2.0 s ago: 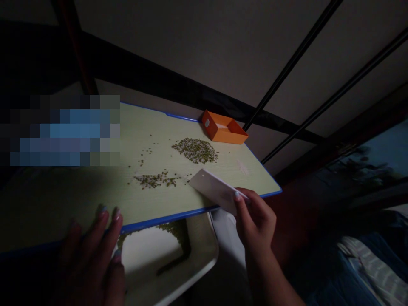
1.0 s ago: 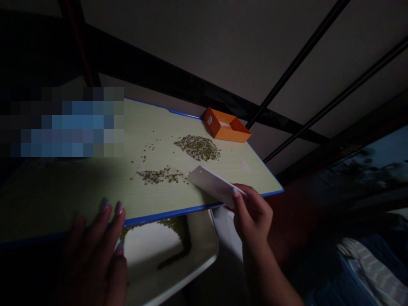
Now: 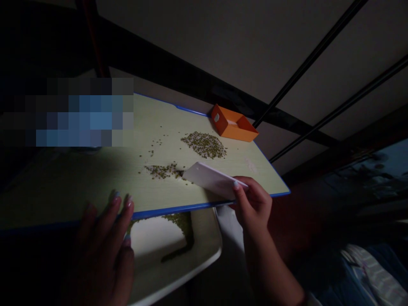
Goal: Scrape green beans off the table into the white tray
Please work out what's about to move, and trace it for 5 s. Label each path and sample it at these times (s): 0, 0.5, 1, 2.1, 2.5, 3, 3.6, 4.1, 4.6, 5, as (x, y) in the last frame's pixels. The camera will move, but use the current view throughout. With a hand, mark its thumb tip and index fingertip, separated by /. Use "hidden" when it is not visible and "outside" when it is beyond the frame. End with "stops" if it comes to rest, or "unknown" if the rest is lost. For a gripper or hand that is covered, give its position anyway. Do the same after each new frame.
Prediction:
white plastic scraper: (213, 180) (210, 184) (208, 199) (227, 175) (224, 177) (226, 187) (221, 180) (220, 178) (218, 177) (216, 177)
right hand: (232, 184)/(228, 184) (231, 187)/(227, 187) (232, 203)/(226, 203) (242, 185)/(237, 180) (238, 186)/(232, 182) (244, 198)/(240, 194) (234, 195)/(229, 190) (235, 190)/(230, 184) stops

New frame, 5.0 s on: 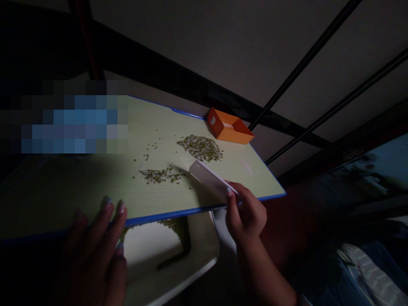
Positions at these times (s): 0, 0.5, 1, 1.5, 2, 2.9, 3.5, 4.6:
white plastic scraper: (212, 181) (212, 184) (214, 189) (212, 188) (209, 191) (213, 195) (207, 192) (195, 221)
right hand: (229, 193)/(223, 188) (228, 195)/(222, 190) (230, 205)/(224, 200) (229, 201)/(223, 196) (228, 201)/(223, 197) (228, 205)/(224, 202) (225, 202)/(220, 199) (227, 227)/(212, 224)

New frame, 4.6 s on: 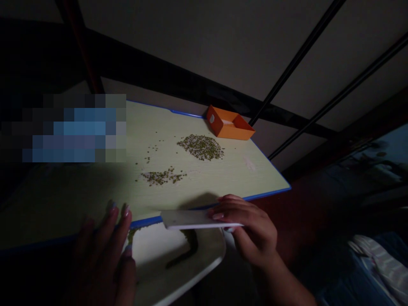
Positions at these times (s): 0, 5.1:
white plastic scraper: (198, 220) (285, 137)
right hand: (229, 225)/(214, 222) (313, 147)/(293, 153)

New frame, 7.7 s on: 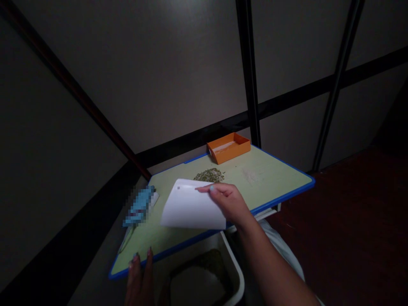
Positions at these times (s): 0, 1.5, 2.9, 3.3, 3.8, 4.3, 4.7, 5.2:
white plastic scraper: (193, 205) (207, 197) (210, 192) (211, 193) (198, 188) (201, 194) stops
right hand: (210, 187)/(198, 190) (220, 198)/(204, 189) (218, 184)/(211, 180) (213, 184)/(213, 176) (195, 181)/(195, 175) (199, 186)/(199, 181) stops

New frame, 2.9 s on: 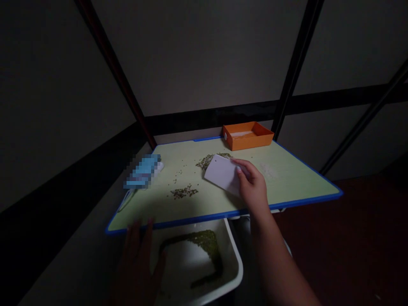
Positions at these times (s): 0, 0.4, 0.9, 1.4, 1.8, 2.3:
white plastic scraper: (225, 175) (226, 176) (210, 168) (213, 174) stops
right hand: (237, 169)/(230, 162) (231, 167)/(231, 160) (209, 160)/(209, 154) (212, 166)/(212, 160) stops

